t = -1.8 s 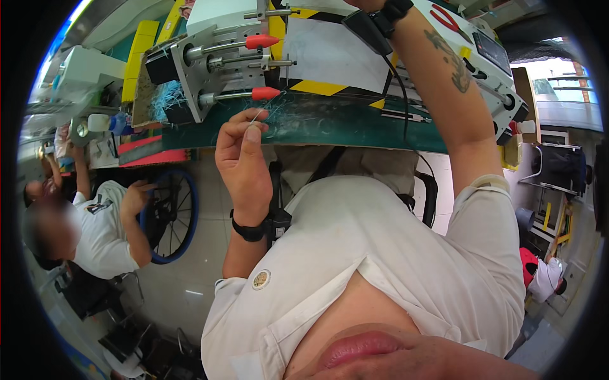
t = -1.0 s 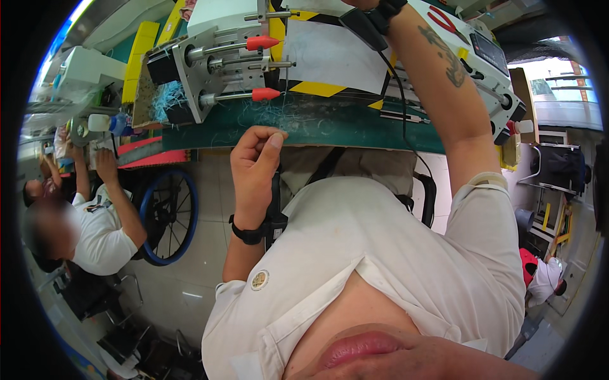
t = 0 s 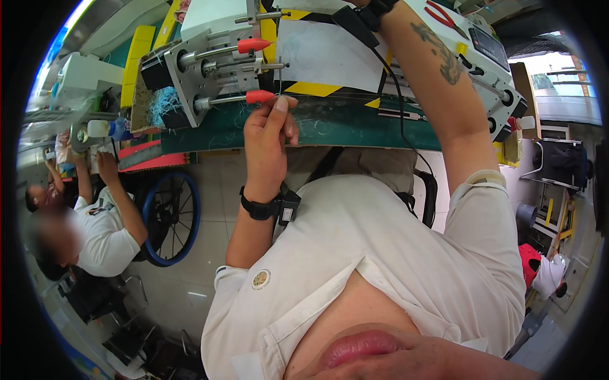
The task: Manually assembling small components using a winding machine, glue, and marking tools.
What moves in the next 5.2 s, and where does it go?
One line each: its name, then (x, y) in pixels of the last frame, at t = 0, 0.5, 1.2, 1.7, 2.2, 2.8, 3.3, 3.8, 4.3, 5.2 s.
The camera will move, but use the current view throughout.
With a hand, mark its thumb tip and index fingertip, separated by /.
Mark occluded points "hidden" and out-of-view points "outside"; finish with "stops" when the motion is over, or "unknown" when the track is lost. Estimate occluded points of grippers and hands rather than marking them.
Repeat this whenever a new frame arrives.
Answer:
light blue thread: (281, 89) (280, 96) (283, 104) (284, 105) (280, 100) (269, 102) (286, 87) (279, 90) (258, 100) (284, 109)
left hand: (282, 101)/(294, 104) (280, 107)/(293, 111) (285, 121)/(296, 125) (303, 161)/(308, 159) (272, 122)/(278, 121) (256, 113)/(258, 111) (287, 99)/(278, 83) (280, 95)/(276, 93) (243, 107)/(242, 108) (281, 117)/(283, 122)
right hand: outside outside outside (306, 144)/(276, 126) (321, 117)/(288, 83) (305, 127)/(277, 111) (320, 115)/(288, 82) (323, 115)/(286, 83) (326, 114)/(289, 90) (346, 124)/(314, 101)

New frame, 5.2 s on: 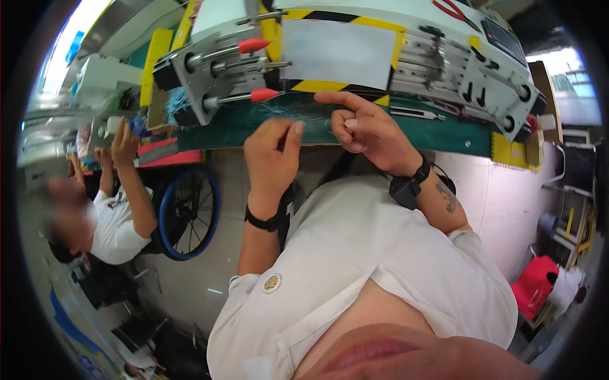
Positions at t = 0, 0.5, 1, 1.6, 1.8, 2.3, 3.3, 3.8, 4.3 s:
small thin metal pin: hidden hidden hidden hidden (530, 162) (472, 153) (464, 118) (463, 90) (482, 124)
left hand: (284, 117)/(288, 122) (427, 158)/(434, 155) (456, 151)/(485, 146) (456, 150)/(485, 145) (457, 150)/(486, 145) (466, 151)/(472, 144) (463, 108)/(459, 107) (460, 87)/(457, 76) (459, 79)/(453, 61)
right hand: (348, 121)/(317, 100) (512, 158)/(514, 151) (520, 166)/(520, 166) (521, 164)/(520, 165) (528, 162)/(527, 164) (471, 159)/(477, 158) (492, 102)/(497, 99) (493, 106)/(498, 100) (483, 130)/(486, 127)

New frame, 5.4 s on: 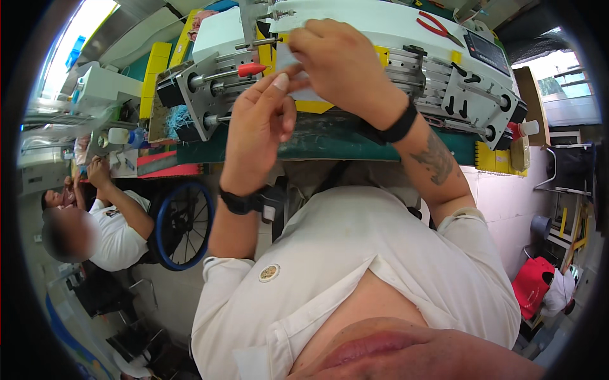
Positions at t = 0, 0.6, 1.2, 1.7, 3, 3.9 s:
light blue thread: hidden (279, 52) (280, 92) (282, 51) (258, 72) hidden
left hand: (284, 81)/(302, 69) (258, 69)/(271, 63) (267, 117)/(284, 98) (277, 55)/(276, 49) (250, 82)/(251, 83) (318, 123)/(315, 123)
right hand: (298, 62)/(296, 49) (307, 88)/(292, 64) (304, 91)/(275, 75) (314, 87)/(280, 60) (316, 99)/(299, 70) (345, 192)/(320, 195)

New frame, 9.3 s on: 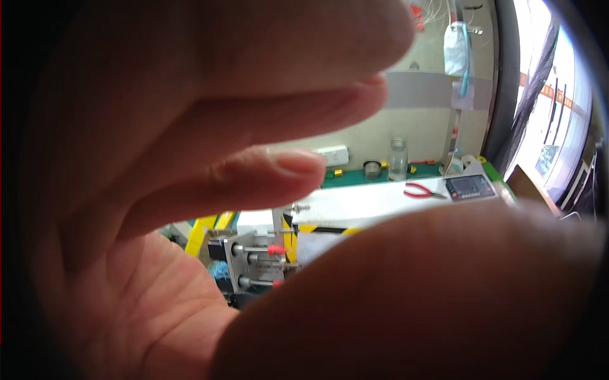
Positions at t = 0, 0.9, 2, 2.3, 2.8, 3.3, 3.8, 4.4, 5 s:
white glue bottle with needle tip: (523, 248) (523, 248) (304, 212) (307, 213) (311, 215) (322, 214) (335, 226) (337, 254) (322, 257)
light blue thread: hidden hidden hidden hidden hidden hidden (295, 296) (283, 295) (297, 298)
light blue thread: hidden hidden (279, 254) (295, 264) (297, 264) (295, 263) hidden hidden hidden
left hand: (180, 157)/(224, 23) (333, 334)/(291, 240) (266, 257)/(265, 257) (302, 279)/(302, 276) (307, 280)/(305, 276) (305, 280)/(304, 276) (262, 294)/(267, 298) (276, 300)/(277, 301) (302, 317)/(303, 311)

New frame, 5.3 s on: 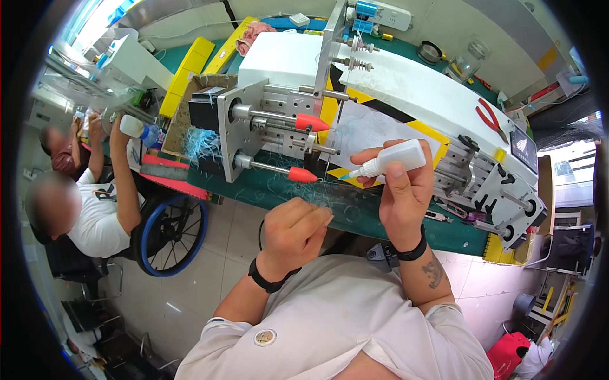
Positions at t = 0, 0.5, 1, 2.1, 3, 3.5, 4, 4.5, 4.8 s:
white glue bottle with needle tip: (396, 159) (401, 162) (389, 159) (560, 234) (547, 223) hidden hidden hidden hidden
slim metal craft knife: (437, 216) (437, 216) (437, 216) (437, 216) (390, 228) (438, 186) (396, 144) (406, 151) (393, 154)
left hand: (323, 218)/(328, 214) (322, 216)/(326, 213) (323, 213)/(327, 211) (346, 238)/(341, 237) (387, 232)/(391, 223) (308, 156)/(305, 147) (334, 163)/(333, 160) (196, 149)/(184, 131) (242, 109)/(253, 82)
right hand: (393, 163)/(387, 147) (398, 166)/(393, 150) (388, 162)/(385, 151) (560, 229)/(560, 226) (408, 237)/(413, 231) (394, 185)/(391, 174) (361, 141)/(357, 132) (368, 145)/(366, 136) (358, 145)/(359, 135)

